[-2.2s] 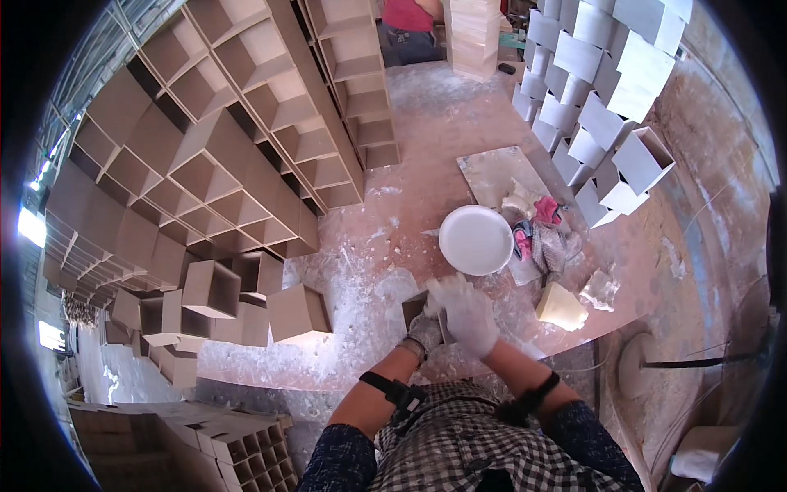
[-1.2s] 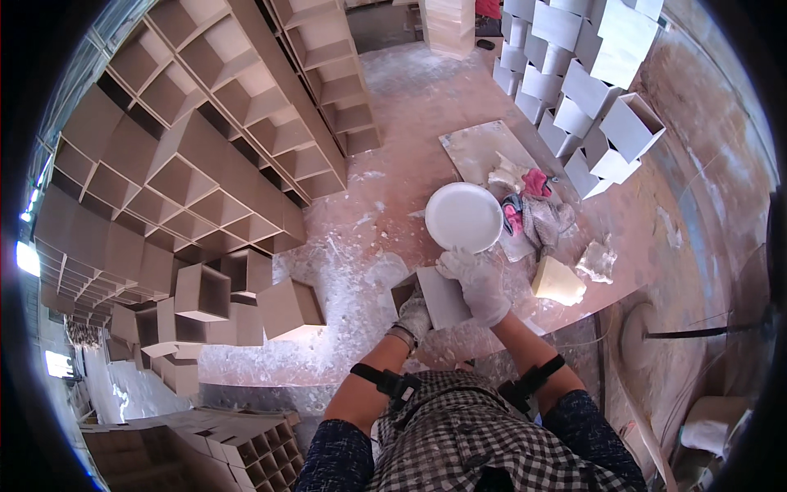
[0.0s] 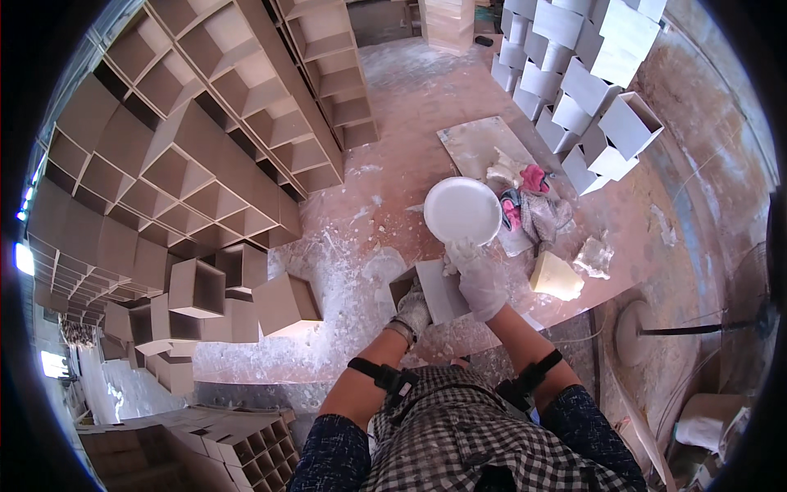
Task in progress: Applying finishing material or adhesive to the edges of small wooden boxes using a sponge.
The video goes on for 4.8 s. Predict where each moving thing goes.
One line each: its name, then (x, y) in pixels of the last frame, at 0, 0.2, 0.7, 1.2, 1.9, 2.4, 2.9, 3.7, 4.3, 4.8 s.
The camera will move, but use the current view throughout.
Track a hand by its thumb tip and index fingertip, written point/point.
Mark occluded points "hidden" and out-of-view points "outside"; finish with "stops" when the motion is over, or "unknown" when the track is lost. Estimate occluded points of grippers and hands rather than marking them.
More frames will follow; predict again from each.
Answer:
small white-coated wooden box: (429, 293) (425, 294) (429, 294) (428, 296) (430, 290) (427, 288) (412, 295) (410, 290) (427, 279) (423, 274)
left hand: (430, 283)/(437, 277) (424, 288)/(431, 281) (435, 293)/(438, 285) (445, 301)/(440, 279) (441, 285)/(444, 281) (427, 283)/(435, 278) (416, 279)/(422, 275) (419, 281)/(423, 276) (434, 272)/(431, 267) (430, 271)/(431, 269)
right hand: (454, 271)/(453, 254) (470, 328)/(461, 313) (443, 293)/(431, 272) (430, 279)/(428, 261) (459, 274)/(451, 265) (488, 361)/(493, 330) (493, 300)/(484, 283) (460, 286)/(466, 283) (456, 274)/(451, 261) (438, 284)/(434, 265)

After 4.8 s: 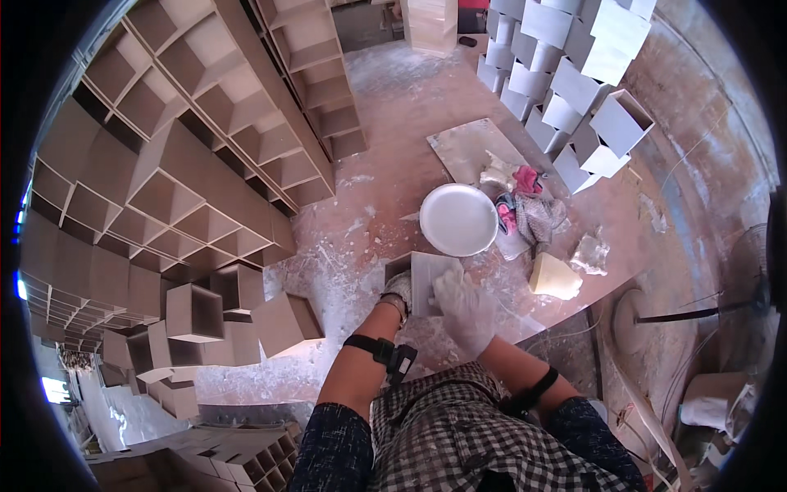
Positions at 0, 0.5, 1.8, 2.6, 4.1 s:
right hand: (443, 297)/(438, 278) (457, 324)/(454, 306) (421, 267)/(424, 260) (445, 355)/(438, 338) (505, 320)/(504, 308)

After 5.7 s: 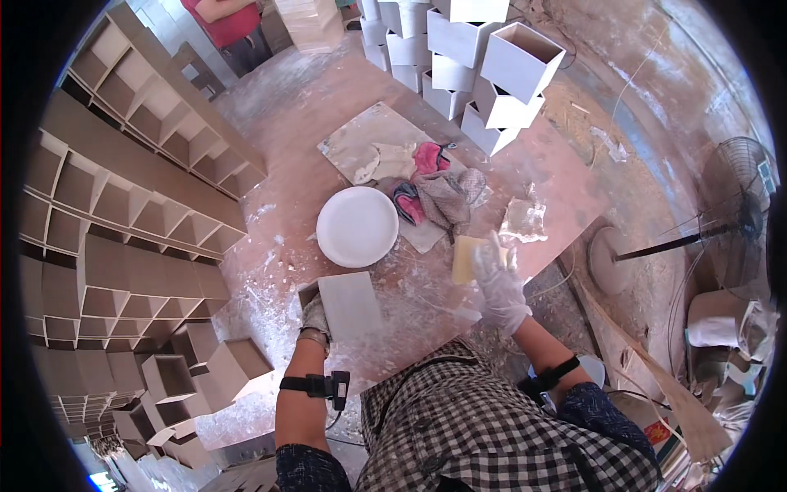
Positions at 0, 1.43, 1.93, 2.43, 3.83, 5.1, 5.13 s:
small white-coated wooden box: (342, 306) (353, 326) (359, 329) (369, 325) (365, 326) (351, 319) (348, 320)
yellow sponge: (477, 260) (362, 354) (374, 348) (350, 345) (355, 326) (315, 328) (314, 330)
left hand: (324, 286)/(335, 286) (366, 327)/(366, 312) (375, 337)/(369, 316) (383, 331)/(379, 313) (381, 332)/(373, 312) (369, 324)/(364, 306) (362, 321)/(361, 306)
right hand: (483, 279)/(474, 247) (372, 365)/(362, 324) (378, 349)/(370, 322) (364, 345)/(351, 323) (366, 323)/(359, 298) (332, 335)/(326, 306) (329, 333)/(322, 307)

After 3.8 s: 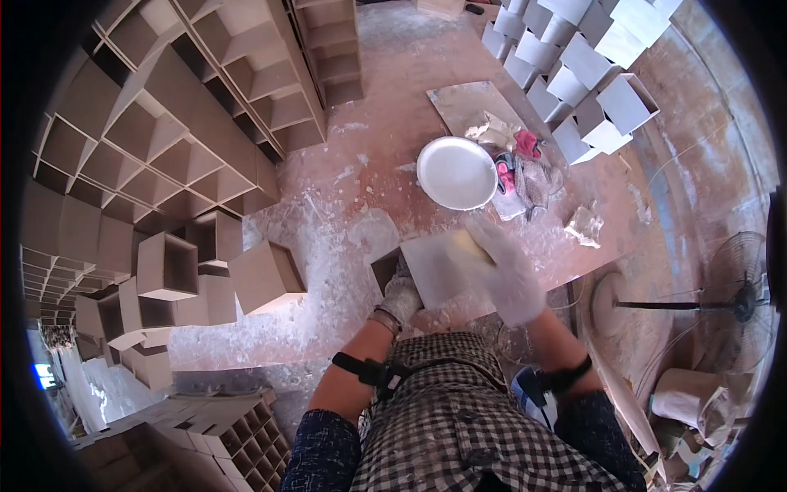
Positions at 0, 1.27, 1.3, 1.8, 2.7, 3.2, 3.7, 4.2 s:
small white-coated wooden box: (421, 272) (406, 261) (404, 261) (412, 257) (409, 282) (411, 275) (422, 283) (417, 282)
yellow sponge: (476, 247) (420, 238) (415, 241) (474, 249) (456, 275) (453, 257) (454, 252) (438, 290)
left hand: (437, 281)/(431, 261) (426, 270)/(422, 253) (421, 265)/(419, 251) (420, 263)/(422, 256) (417, 263)/(425, 261) (415, 271)/(416, 266) (440, 286)/(437, 270) (436, 296)/(436, 272)
right hand: (471, 252)/(470, 227) (426, 257)/(431, 225) (421, 255)/(422, 226) (474, 253)/(473, 232) (445, 283)/(458, 257) (448, 259)/(453, 246) (435, 275)/(452, 243) (432, 299)/(443, 278)

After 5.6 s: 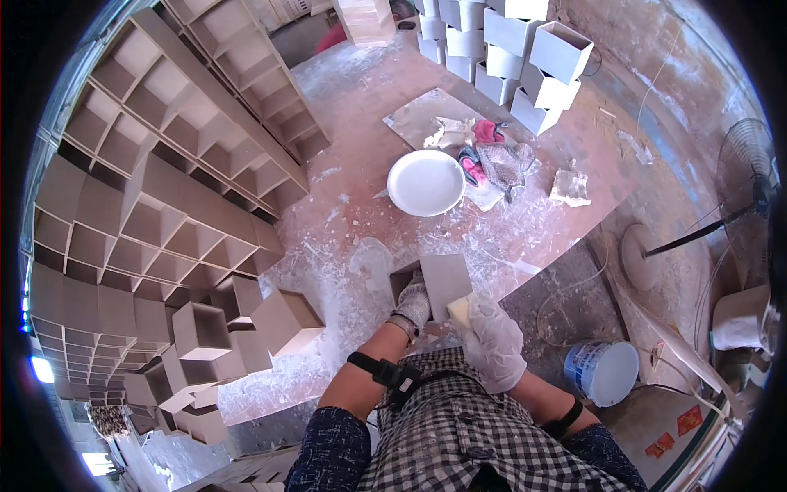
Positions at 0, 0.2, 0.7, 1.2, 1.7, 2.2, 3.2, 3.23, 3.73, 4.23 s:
small white-coated wooden box: (434, 289) (434, 289) (435, 291) (434, 290) (435, 301) (435, 317) (443, 321) (442, 322) (442, 318) (434, 291)
yellow sponge: (466, 312) (462, 253) (455, 262) (446, 307) (466, 284) (511, 313) (503, 323) (499, 312) (504, 359) (460, 278)
left hand: (427, 272)/(435, 270) (427, 271)/(437, 272) (448, 287)/(445, 275) (440, 288)/(438, 274) (446, 283)/(453, 276) (442, 321)/(446, 304) (446, 335)/(443, 318) (446, 334)/(443, 317) (445, 332)/(444, 316) (432, 300)/(434, 289)
right hand: (462, 318)/(469, 305) (455, 261)/(456, 255) (455, 274)/(454, 247) (452, 317)/(450, 291) (467, 292)/(473, 260) (508, 328)/(515, 300) (501, 336)/(504, 324) (495, 325)/(496, 312) (505, 361)/(506, 352) (461, 301)/(466, 271)

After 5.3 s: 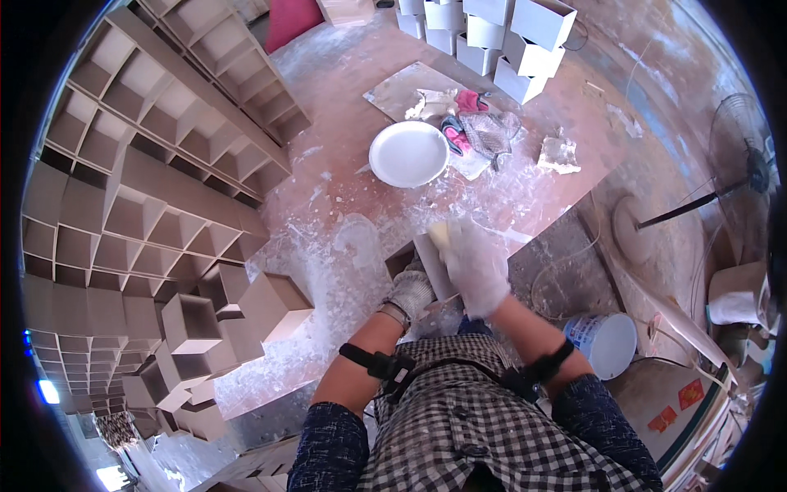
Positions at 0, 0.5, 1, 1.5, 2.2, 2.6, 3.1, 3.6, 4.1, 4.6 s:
small white-coated wooden box: (427, 268) (418, 270) (428, 264) (424, 280) (415, 260) (414, 268) (417, 269) (425, 264) (400, 251) (421, 190)
yellow sponge: (446, 240) (421, 272) (451, 235) (482, 303) (448, 289) (453, 290) (426, 265) (484, 311) (484, 288) (555, 312)
left hand: (442, 285)/(439, 263) (441, 287)/(438, 269) (434, 290)/(431, 265) (431, 274)/(437, 257) (411, 254)/(412, 248) (412, 262)/(408, 255) (430, 268)/(423, 256) (427, 260)/(419, 254) (389, 242)/(387, 239) (406, 175)/(435, 176)
right hand: (445, 258)/(447, 239) (436, 282)/(436, 255) (457, 253)/(457, 225) (477, 324)/(490, 288) (444, 291)/(449, 266) (448, 287)/(455, 271) (432, 269)/(434, 243) (481, 320)/(480, 300) (483, 298)/(480, 274) (551, 323)/(558, 290)

